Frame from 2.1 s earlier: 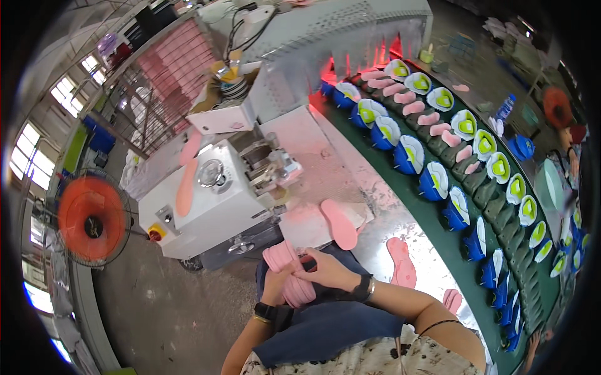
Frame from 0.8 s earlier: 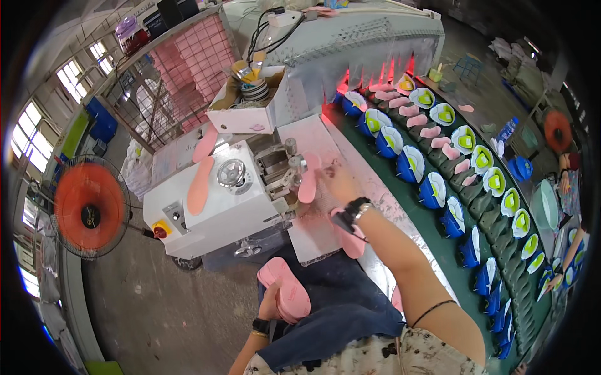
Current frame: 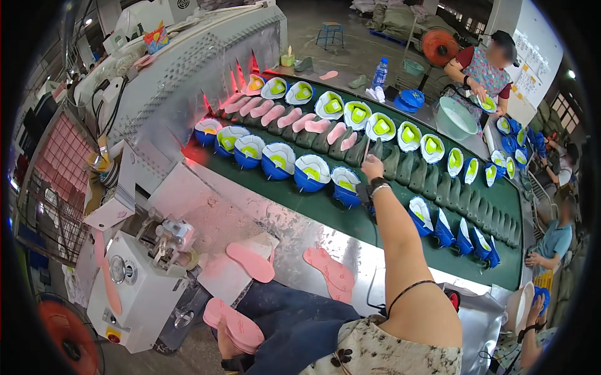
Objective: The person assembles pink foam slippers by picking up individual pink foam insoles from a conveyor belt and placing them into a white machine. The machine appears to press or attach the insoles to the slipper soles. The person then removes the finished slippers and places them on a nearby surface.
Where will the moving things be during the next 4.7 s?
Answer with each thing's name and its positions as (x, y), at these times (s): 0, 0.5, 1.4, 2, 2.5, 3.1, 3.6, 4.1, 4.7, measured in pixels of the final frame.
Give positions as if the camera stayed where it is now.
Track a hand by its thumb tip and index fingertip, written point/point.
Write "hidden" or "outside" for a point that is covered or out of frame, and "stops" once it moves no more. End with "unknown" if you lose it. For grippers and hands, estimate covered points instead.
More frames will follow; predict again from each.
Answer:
stack of pink foam insoles: (234, 325) (239, 323) (241, 335) (232, 340) (233, 337) (240, 327) (239, 333) (240, 339) (233, 340)
pink foam insole: (366, 151) (348, 151) stops
pink foam insole: hidden hidden (188, 259) (175, 238) (326, 160) (370, 151) stops
pink foam insole: hidden hidden hidden hidden hidden hidden (241, 317) (187, 236) (197, 192)
left hand: (221, 318)/(233, 314) (231, 321)/(234, 317) (232, 331)/(240, 324) (221, 338)/(228, 328) (221, 335)/(231, 326) (233, 322)/(234, 315) (236, 328)/(237, 318) (237, 337)/(240, 325) (222, 340)/(233, 333)
right hand: (362, 161)/(365, 157) (234, 308)/(235, 305) (204, 239)/(209, 232) (192, 225)/(199, 222) (323, 174)/(326, 170) (244, 284)/(244, 282) (242, 304)/(239, 296) (204, 235)/(207, 218) (208, 200)/(212, 199)

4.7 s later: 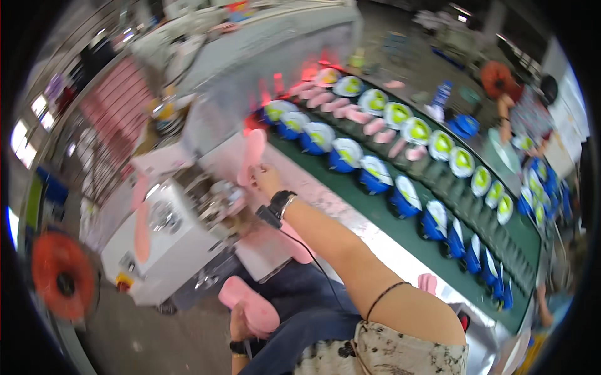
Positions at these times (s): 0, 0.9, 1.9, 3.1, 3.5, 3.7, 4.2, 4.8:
stack of pink foam insoles: (250, 306) (264, 297) (257, 311) (265, 297) (262, 309) (264, 311) (258, 315) (263, 308)
pink foam insole: (252, 157) (421, 157) stops
pink foam insole: hidden hidden (238, 195) (437, 164) stops
pink foam insole: hidden hidden hidden hidden (264, 239) (244, 200) (237, 182) (454, 184)
left hand: (239, 303)/(251, 299) (264, 301)/(262, 291) (247, 308)/(255, 301) (258, 294)/(261, 289) (258, 306)/(267, 295) (260, 312)/(269, 299) (251, 314)/(261, 303) (253, 301)/(262, 295)
right hand: (256, 169)/(259, 168) (277, 276)/(282, 273) (244, 191)/(251, 189) (274, 281)/(276, 275) (264, 230)/(267, 221) (254, 199)/(261, 179) (246, 182)/(251, 182) (445, 191)/(448, 189)

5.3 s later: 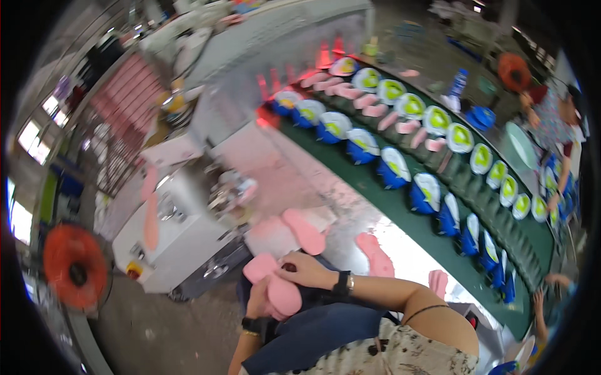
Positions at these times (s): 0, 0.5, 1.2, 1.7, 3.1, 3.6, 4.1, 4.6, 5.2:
stack of pink foam insoles: (273, 285) (270, 298) (268, 301) (274, 289) (270, 302) (263, 301) (267, 297) (279, 292) (272, 306)
pink foam insole: hidden (251, 190) (298, 143) (471, 175) (453, 165) stops
pink foam insole: hidden hidden hidden hidden (249, 187) (269, 158) (467, 178) (462, 175) (462, 175)
left hand: (266, 277)/(276, 275) (263, 295)/(274, 286) (261, 304)/(267, 296) (259, 284)/(269, 280) (264, 302)/(276, 291) (253, 300)/(262, 295) (257, 294)/(266, 287) (272, 290)/(281, 286) (268, 305)/(278, 294)
right hand: (279, 273)/(282, 266) (260, 182)/(268, 172) (295, 155)/(298, 155) (447, 174)/(451, 169) (261, 190)/(267, 175) (267, 162)/(274, 162) (457, 183)/(462, 182) (309, 262)/(316, 260) (266, 184)/(275, 184)

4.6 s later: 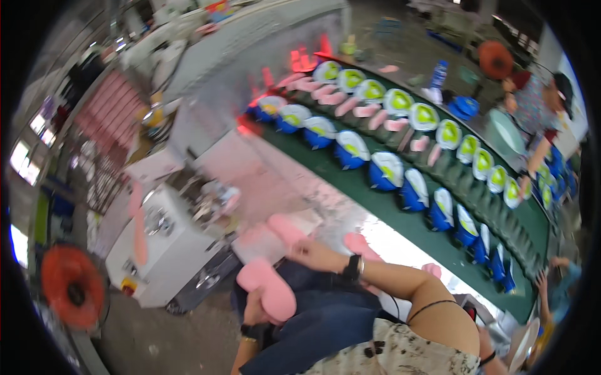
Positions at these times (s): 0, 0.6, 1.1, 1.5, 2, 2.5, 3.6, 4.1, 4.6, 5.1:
stack of pink foam insoles: (267, 289) (263, 303) (258, 307) (259, 301) (262, 297) (263, 301) (251, 313) (264, 305) (266, 303) (264, 313)
pink foam insole: hidden (232, 199) (225, 179) (363, 152) (443, 159) stops
pink foam insole: hidden hidden hidden hidden hidden (259, 280) (242, 159) (464, 178) (456, 171) (456, 171)
left hand: (260, 288)/(269, 283) (258, 302)/(267, 291) (250, 306)/(258, 301) (253, 303)/(258, 296) (253, 293)/(263, 288) (262, 297)/(269, 289) (253, 316)/(250, 307) (255, 299)/(268, 297) (262, 302)/(267, 293) (260, 311)/(270, 302)
right hand: (290, 256)/(297, 254) (240, 188)/(250, 187) (234, 182)/(239, 187) (358, 162)/(360, 160) (382, 163)/(381, 158) (272, 282)/(271, 274) (247, 171)/(252, 172) (455, 186)/(462, 182) (280, 288)/(286, 283) (251, 199)/(260, 193)

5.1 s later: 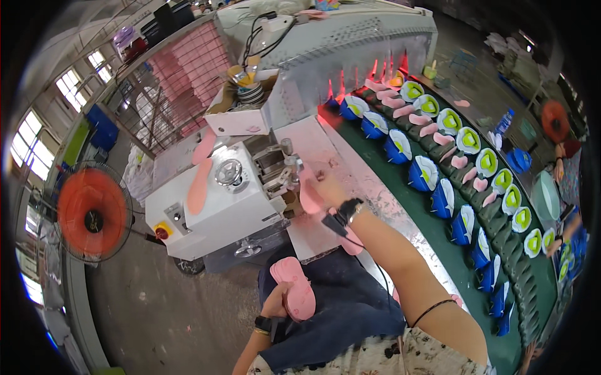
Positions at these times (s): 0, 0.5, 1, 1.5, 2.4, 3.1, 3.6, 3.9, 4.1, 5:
stack of pink foam insoles: (294, 288) (284, 287) (288, 285) (298, 277) (294, 288) (288, 288) (300, 283) (301, 285) (293, 287) (283, 295)
pink foam insole: (309, 188) (301, 174) (433, 169) (493, 204) stops
pink foam insole: hidden hidden hidden hidden (307, 177) (369, 148) (501, 225) stops
pink foam insole: hidden hidden hidden hidden hidden hidden hidden hidden (323, 265) (313, 164)
left hand: (291, 285)/(302, 279) (284, 282)/(288, 276) (284, 282)/(291, 276) (293, 272)/(300, 267) (293, 287)/(304, 280) (283, 286)/(289, 282) (291, 281)/(299, 273) (301, 290)/(302, 278) (296, 283)/(300, 277) (279, 292)/(285, 284)
right hand: (308, 179)/(317, 176) (309, 175)/(316, 173) (416, 175)/(420, 175) (460, 194)/(463, 188) (314, 179)/(321, 167) (366, 159)/(364, 162) (484, 228)/(487, 225) (412, 219)/(414, 217) (323, 258)/(325, 259) (314, 167)/(318, 172)

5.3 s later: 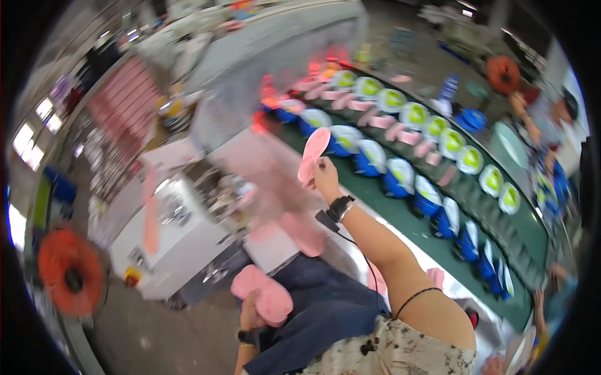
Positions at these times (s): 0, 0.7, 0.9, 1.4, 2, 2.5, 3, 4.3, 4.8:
stack of pink foam insoles: (262, 294) (266, 292) (257, 298) (272, 288) (272, 304) (267, 302) (266, 299) (272, 305) (262, 309)
pink foam insole: (313, 156) (456, 174) stops
pink foam insole: hidden hidden hidden hidden (261, 201) (258, 183) (410, 158) (461, 186) (461, 186)
pink foam insole: hidden hidden hidden hidden hidden hidden hidden (263, 198) (253, 175)
left hand: (257, 292)/(262, 286) (259, 289)/(267, 281) (250, 295)/(258, 287) (270, 283)/(272, 276) (266, 301)/(277, 293) (258, 302)/(266, 296) (261, 298)/(268, 292) (268, 302)/(279, 295) (256, 305)/(261, 300)
right hand: (314, 162)/(315, 163) (428, 178)/(434, 172) (430, 176)/(434, 174) (300, 252)/(299, 250) (262, 195)/(268, 182) (255, 186)/(263, 186) (404, 165)/(407, 163) (266, 195)/(272, 186) (254, 177)/(261, 179)

